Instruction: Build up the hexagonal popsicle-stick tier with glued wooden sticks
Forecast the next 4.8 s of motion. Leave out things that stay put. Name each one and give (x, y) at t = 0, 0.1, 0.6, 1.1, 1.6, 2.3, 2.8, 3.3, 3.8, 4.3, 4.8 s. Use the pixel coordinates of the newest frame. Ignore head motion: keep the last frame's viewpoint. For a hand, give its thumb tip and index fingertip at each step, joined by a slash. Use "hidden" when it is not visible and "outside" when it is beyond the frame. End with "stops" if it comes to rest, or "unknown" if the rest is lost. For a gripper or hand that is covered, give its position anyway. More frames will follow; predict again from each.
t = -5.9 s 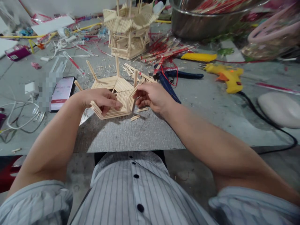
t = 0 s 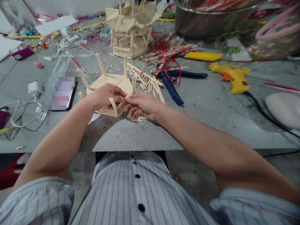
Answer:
right hand: (126, 101)/(126, 104) (126, 101)/(126, 104) (126, 101)/(126, 104) (134, 94)/(133, 99) (150, 69)/(147, 79) (152, 66)/(151, 76) (151, 69)/(150, 78) (150, 69)/(149, 79) (147, 72)/(147, 81) (138, 84)/(139, 88) (136, 90)/(137, 93)

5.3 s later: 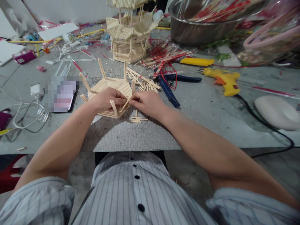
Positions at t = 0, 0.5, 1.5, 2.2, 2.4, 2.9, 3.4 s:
right hand: (130, 102)/(130, 102) (131, 100)/(131, 101) (135, 97)/(133, 98) (137, 95)/(134, 96) (141, 89)/(138, 92) (148, 82)/(149, 84) (169, 85)/(176, 88)

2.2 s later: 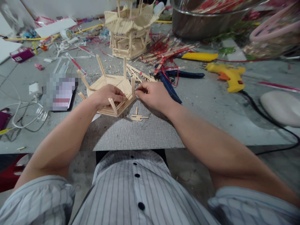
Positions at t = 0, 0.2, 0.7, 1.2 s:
right hand: (137, 93)/(134, 94) (141, 86)/(138, 89) (149, 78)/(149, 81) (170, 81)/(178, 85)

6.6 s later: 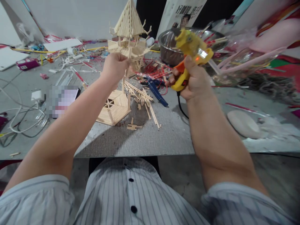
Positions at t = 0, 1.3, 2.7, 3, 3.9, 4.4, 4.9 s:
small wooden stick: hidden (118, 74) (121, 111) stops
yellow hot glue gun: (191, 51) (199, 43) (162, 94) (163, 94) (158, 96) stops
right hand: (182, 56)/(182, 64) (182, 56)/(189, 51) (153, 105)/(155, 102) (154, 105)/(155, 102) (153, 106)/(150, 102) stops

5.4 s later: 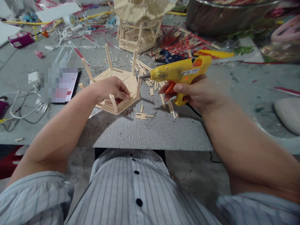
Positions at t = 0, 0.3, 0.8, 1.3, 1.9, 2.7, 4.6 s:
small wooden stick: (127, 97) (127, 97) (126, 97) (125, 97) (125, 89) stops
yellow hot glue gun: (183, 72) (182, 73) (183, 74) (166, 93) (164, 100) (161, 103) (171, 92)
left hand: (130, 100)/(127, 100) (129, 100)/(127, 100) (129, 100)/(127, 100) (130, 95)/(127, 96) (125, 84)/(123, 85) (126, 84)/(124, 85) (127, 85)/(126, 88)
right hand: (173, 88)/(166, 82) (173, 89)/(167, 82) (170, 90)/(166, 84) (155, 108)/(154, 99) (151, 109)/(155, 103) (152, 108)/(155, 103) (153, 103)/(159, 97)

